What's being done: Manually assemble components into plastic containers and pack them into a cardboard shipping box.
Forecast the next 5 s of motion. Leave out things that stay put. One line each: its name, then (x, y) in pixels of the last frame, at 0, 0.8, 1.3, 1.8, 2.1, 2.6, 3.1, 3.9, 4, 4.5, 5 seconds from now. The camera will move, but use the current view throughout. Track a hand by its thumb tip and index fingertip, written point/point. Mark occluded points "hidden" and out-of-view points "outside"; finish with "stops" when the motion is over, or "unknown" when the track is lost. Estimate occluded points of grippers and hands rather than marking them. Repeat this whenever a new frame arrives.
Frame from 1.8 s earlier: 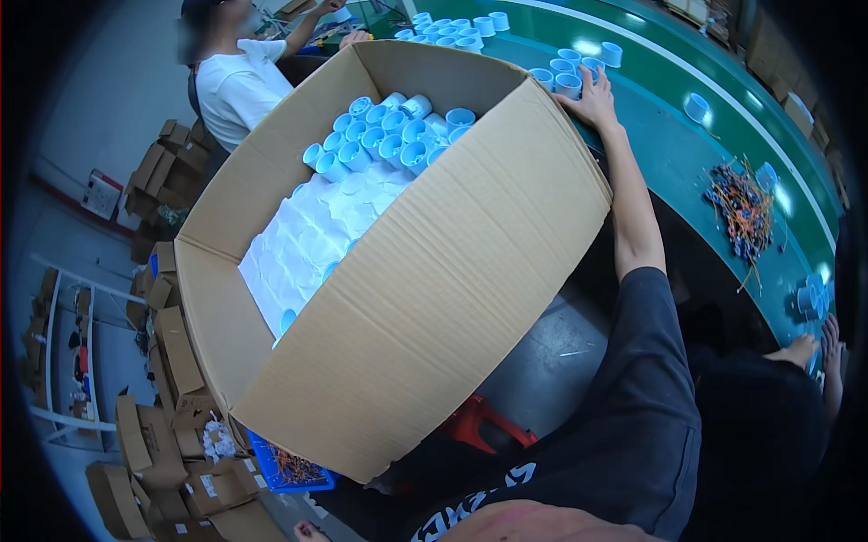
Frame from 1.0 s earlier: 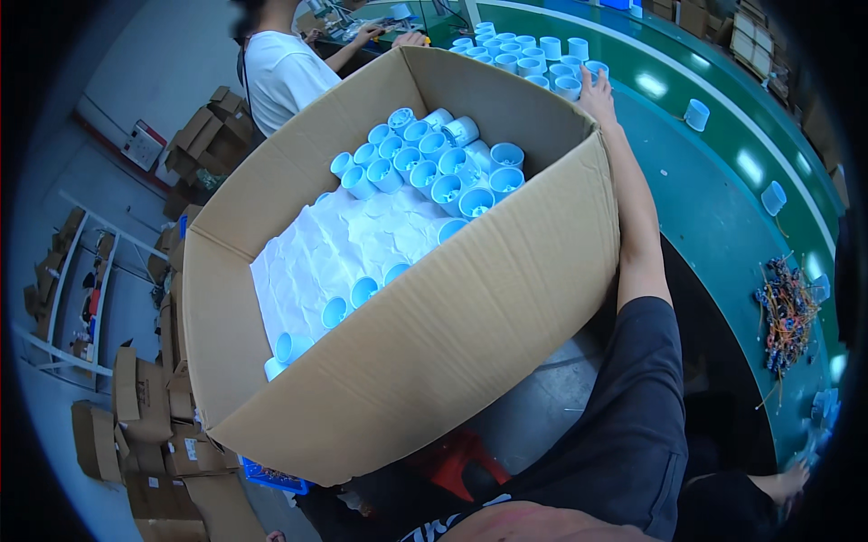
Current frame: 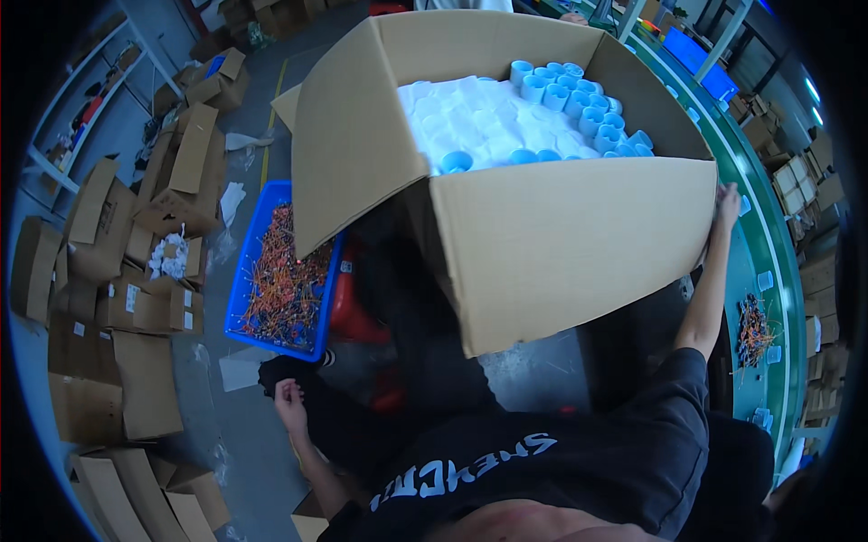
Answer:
light blue plastic cup housing: hidden hidden (528, 83) (520, 35) (429, 212) (296, 246) (261, 231) (284, 235) (288, 241) (306, 252) (319, 243)
light blue plastic cup housing: (521, 72) (521, 72) (522, 80) (507, 12) (454, 96) (276, 247) (248, 257) stops
left hand: (293, 384)/(294, 381) (294, 395)/(295, 393) (299, 391)/(299, 387) (297, 385)/(296, 384) (299, 383)/(298, 381) (252, 344)/(252, 342) (318, 287)/(309, 282) (259, 255)/(265, 254) (255, 252)/(262, 251) (251, 248)/(254, 247) (287, 256)/(274, 251)
right hand: (726, 176)/(719, 174) (525, 94)/(517, 63) (536, 90)/(520, 80) (539, 53)/(516, 24) (431, 243)/(426, 197) (287, 248)/(278, 240) (258, 233)/(256, 213) (265, 228)/(264, 227) (266, 233)/(265, 233) (290, 267)/(290, 256) (306, 252)/(304, 245)

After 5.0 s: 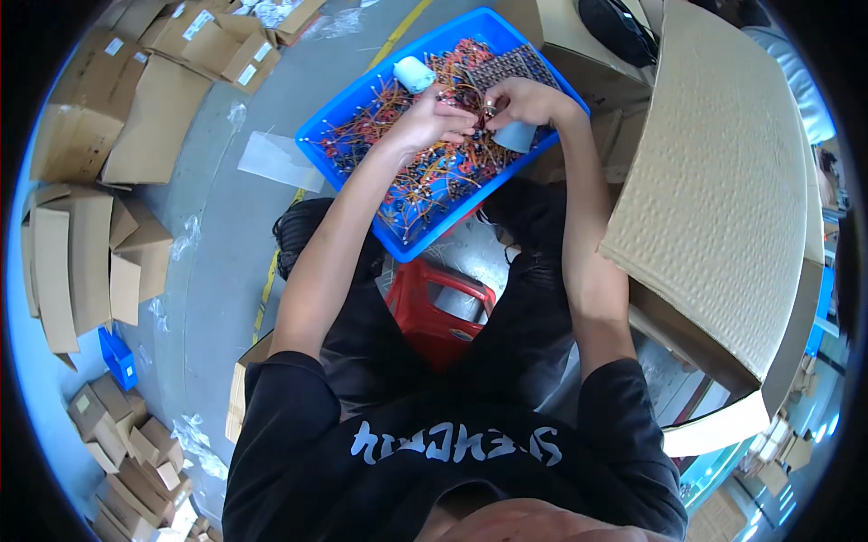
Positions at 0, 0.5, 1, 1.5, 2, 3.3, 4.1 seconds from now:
light blue plastic cup housing: (514, 134) (520, 133) (486, 97) (465, 102) (466, 99) (387, 42) (345, 51)
small circuit board with orange wires: (486, 112) (489, 101) (460, 62) (439, 67) (442, 67) (465, 126) (440, 52)
left hand: (470, 116)/(448, 88) (474, 116)/(442, 85) (451, 71)/(441, 66) (441, 73)/(435, 73) (438, 67)/(447, 70) (391, 42)/(379, 39) (307, 66)/(324, 24)
right hand: (492, 129)/(491, 116) (496, 116)/(498, 116) (465, 77)/(472, 79) (444, 85)/(453, 81) (452, 70)/(456, 68) (469, 139)/(469, 129) (445, 49)/(449, 46)

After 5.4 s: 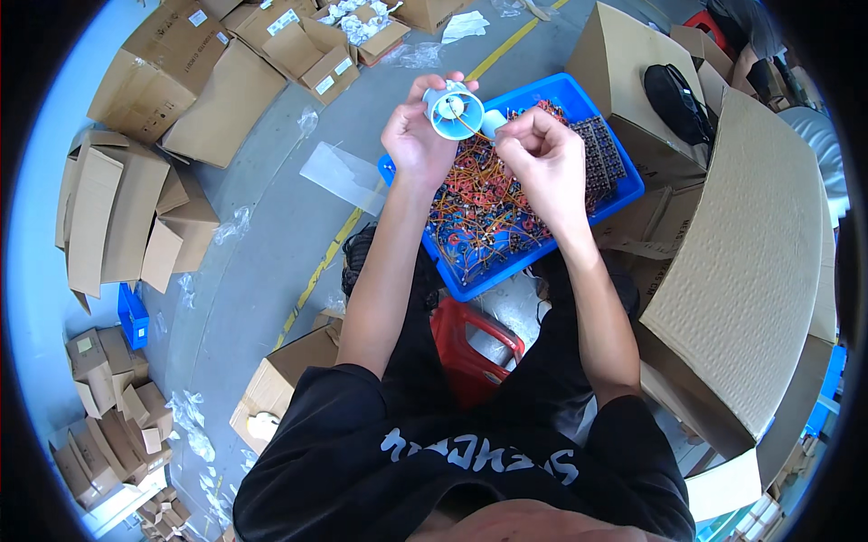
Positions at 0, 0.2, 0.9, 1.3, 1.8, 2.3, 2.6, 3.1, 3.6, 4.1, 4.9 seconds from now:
light blue plastic cup housing: (453, 111) (453, 110) (451, 112) (452, 109) (470, 104) (458, 113) (463, 114) (462, 116) (464, 119) (462, 117) (464, 128)
small circuit board with orange wires: (494, 138) (491, 141) (491, 141) (487, 135) (497, 114) (484, 117) (484, 115) (480, 118) (480, 122) (480, 124) (475, 129)
left hand: (417, 104)/(440, 84) (417, 101)/(440, 84) (417, 88)/(439, 68) (419, 87)/(449, 74) (446, 85)/(482, 71) (433, 92)/(459, 84) (444, 93)/(471, 89) (447, 98)/(472, 90) (449, 97)/(481, 95) (450, 91)/(491, 95) (453, 105)/(485, 110)
right hand: (499, 143)/(503, 141) (499, 145)/(503, 143) (499, 140)/(505, 140) (498, 135)/(504, 136) (494, 122)/(503, 108) (485, 126)/(498, 107) (484, 126)/(495, 106) (488, 132)/(486, 113) (495, 128)/(488, 112) (490, 133)/(486, 115) (487, 139)/(485, 123)

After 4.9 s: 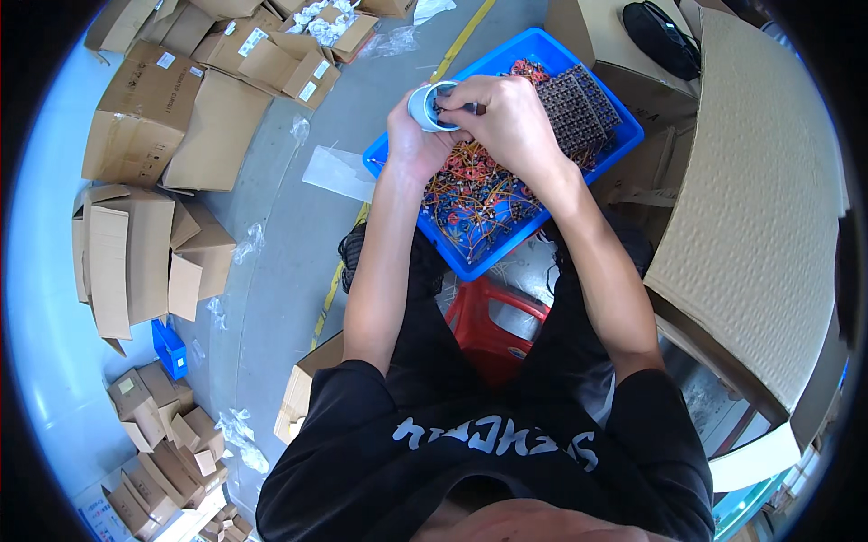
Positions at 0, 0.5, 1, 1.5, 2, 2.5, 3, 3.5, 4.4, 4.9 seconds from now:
light blue plastic cup housing: (434, 107) (427, 105) (452, 102) (448, 90) (471, 115) (538, 160) (529, 164) stops
light blue plastic cup housing: (469, 96) (469, 96) (469, 96) (469, 96) (469, 96) (469, 96) (489, 110) (473, 108) (402, 49) (419, 60)
small circuit board with orange wires: (439, 106) (440, 101) (460, 100) hidden hidden hidden hidden hidden hidden hidden
small circuit board with orange wires: hidden hidden hidden hidden hidden hidden hidden hidden (482, 68) (445, 62)
left hand: (416, 86)/(449, 84) (414, 86)/(447, 82) (423, 72)/(448, 77) (457, 83)/(445, 65) (461, 87)/(459, 81) (480, 155)/(473, 145) (482, 110)/(481, 85) (476, 118)/(456, 86) (383, 46)/(401, 32) (439, 72)/(411, 37)
right hand: (453, 113)/(448, 98) (458, 113)/(456, 97) (462, 105)/(467, 78) (470, 92)/(474, 56) (480, 114)/(484, 83) (540, 160)/(544, 137) (508, 127)/(506, 116) (508, 125)/(505, 122) (465, 82)/(476, 89) (446, 60)/(464, 75)

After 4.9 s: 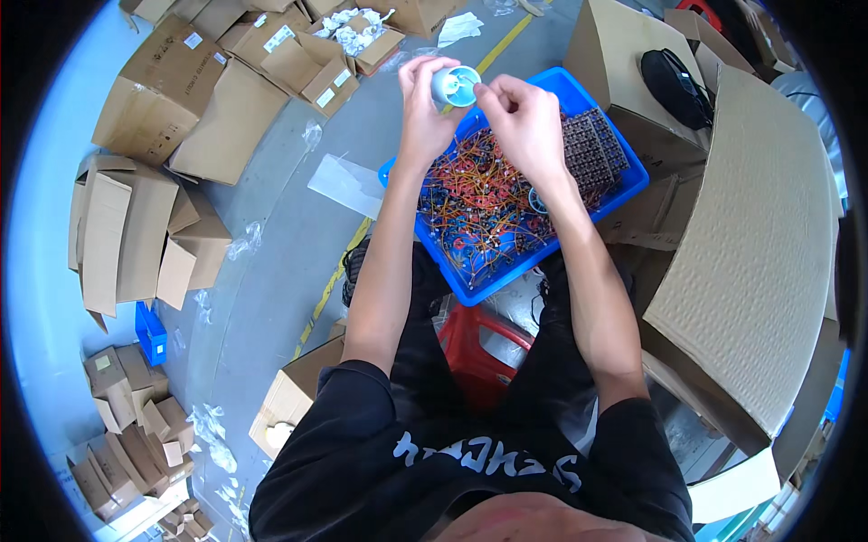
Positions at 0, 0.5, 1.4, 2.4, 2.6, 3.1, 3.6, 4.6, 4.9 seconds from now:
light blue plastic cup housing: (456, 85) (478, 93) (475, 96) (462, 97) (454, 95) (446, 91) (457, 93) (465, 98) (473, 104)
small circuit board with orange wires: (479, 91) (493, 97) (506, 101) (496, 106) (475, 98) (466, 93) (465, 94) (473, 99) (473, 104)
left hand: (468, 99)/(448, 61) (498, 105)/(463, 68) (447, 77)/(475, 70) (432, 76)/(456, 67) (419, 77)/(447, 70) (419, 76)/(448, 68) (437, 77)/(468, 72) (445, 81)/(476, 77) (448, 80)/(486, 80)
right hand: (481, 90)/(494, 106) (498, 99)/(507, 113) (483, 105)/(500, 103) (487, 110)/(490, 102) (476, 109)/(481, 98) (469, 105)/(476, 94) (467, 107)/(477, 91) (478, 114)/(488, 105) (485, 103)/(500, 84)

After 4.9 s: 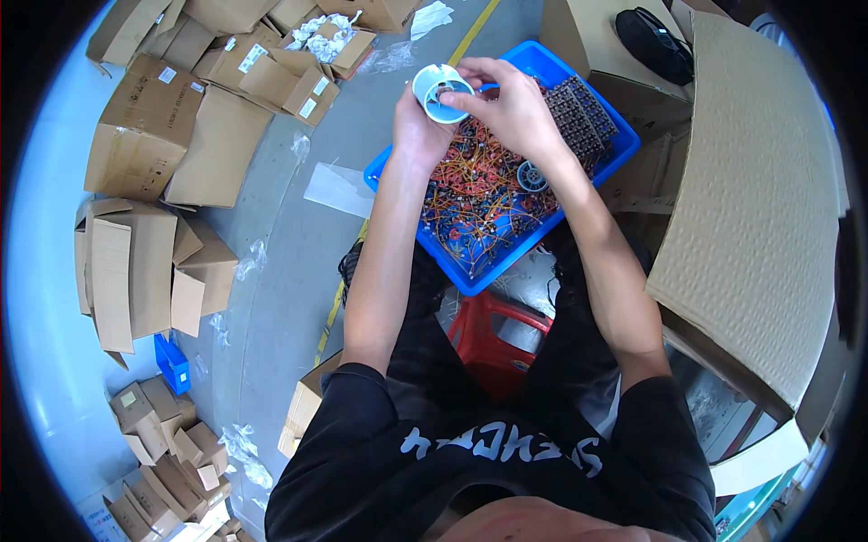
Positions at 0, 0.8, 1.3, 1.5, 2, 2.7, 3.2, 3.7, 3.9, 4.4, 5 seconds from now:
light blue plastic cup housing: (442, 93) (460, 77) (469, 80) (462, 84) (458, 83) (484, 108) (506, 110) (510, 128) (513, 117) stops
left hand: (416, 73)/(455, 67) (469, 82)/(449, 56) (466, 75)/(466, 62) (466, 79)/(460, 68) (463, 81)/(445, 62) (479, 111)/(485, 82) (491, 101)/(505, 99) (487, 114)/(489, 115) (491, 125)/(487, 121) (488, 169)/(484, 152) (473, 166)/(472, 151)
right hand: (453, 90)/(467, 68) (470, 83)/(478, 57) (481, 65)/(480, 61) (475, 74)/(478, 63) (463, 81)/(474, 60) (492, 130)/(484, 88) (501, 116)/(511, 91) (504, 124)/(517, 102) (523, 104)/(540, 92) (475, 533)/(478, 520) (804, 363)/(808, 361)

